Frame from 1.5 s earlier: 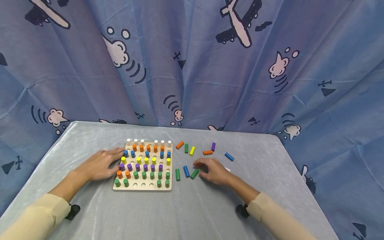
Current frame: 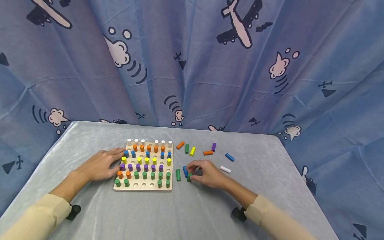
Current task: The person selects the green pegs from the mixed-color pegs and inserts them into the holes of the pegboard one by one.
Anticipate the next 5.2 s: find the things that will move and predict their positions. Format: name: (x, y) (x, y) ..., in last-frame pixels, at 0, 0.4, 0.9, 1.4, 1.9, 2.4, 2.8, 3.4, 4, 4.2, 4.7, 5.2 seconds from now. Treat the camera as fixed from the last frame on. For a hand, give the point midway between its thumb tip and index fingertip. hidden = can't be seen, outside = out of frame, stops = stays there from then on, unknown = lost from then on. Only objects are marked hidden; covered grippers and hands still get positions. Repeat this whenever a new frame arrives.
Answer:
green peg: (189, 177) (185, 176) (173, 172) (155, 173) (151, 182) stops
right hand: (194, 174) (189, 174) (177, 169) (161, 169) (155, 177) (154, 179) (158, 175) (188, 145) (195, 142) (195, 142) (193, 143) (191, 145)

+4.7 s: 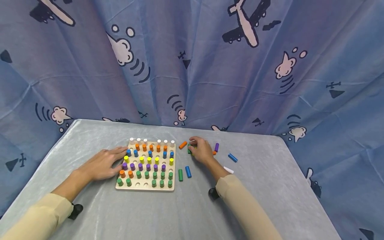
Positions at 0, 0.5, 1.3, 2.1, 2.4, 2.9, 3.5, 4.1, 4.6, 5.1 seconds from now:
green peg: (190, 149) (189, 150) (187, 152) (168, 158) (161, 164) (149, 175) (146, 181) stops
right hand: (196, 143) (194, 145) (191, 148) (171, 155) (164, 161) (153, 172) (150, 179) (149, 179) (163, 161) (183, 162)

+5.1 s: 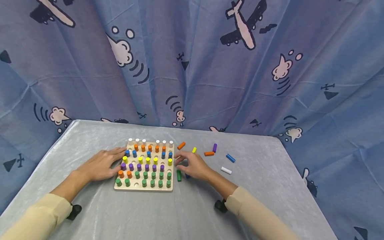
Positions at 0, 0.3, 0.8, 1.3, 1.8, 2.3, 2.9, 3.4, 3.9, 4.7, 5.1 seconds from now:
green peg: (179, 175) (179, 175) (178, 175) (178, 177) (178, 177) (178, 176) (177, 175) (172, 170) (161, 167) (140, 175) (136, 178)
right hand: (182, 163) (184, 169) (183, 171) (183, 174) (183, 175) (185, 173) (182, 171) (176, 167) (164, 165) (144, 173) (141, 175)

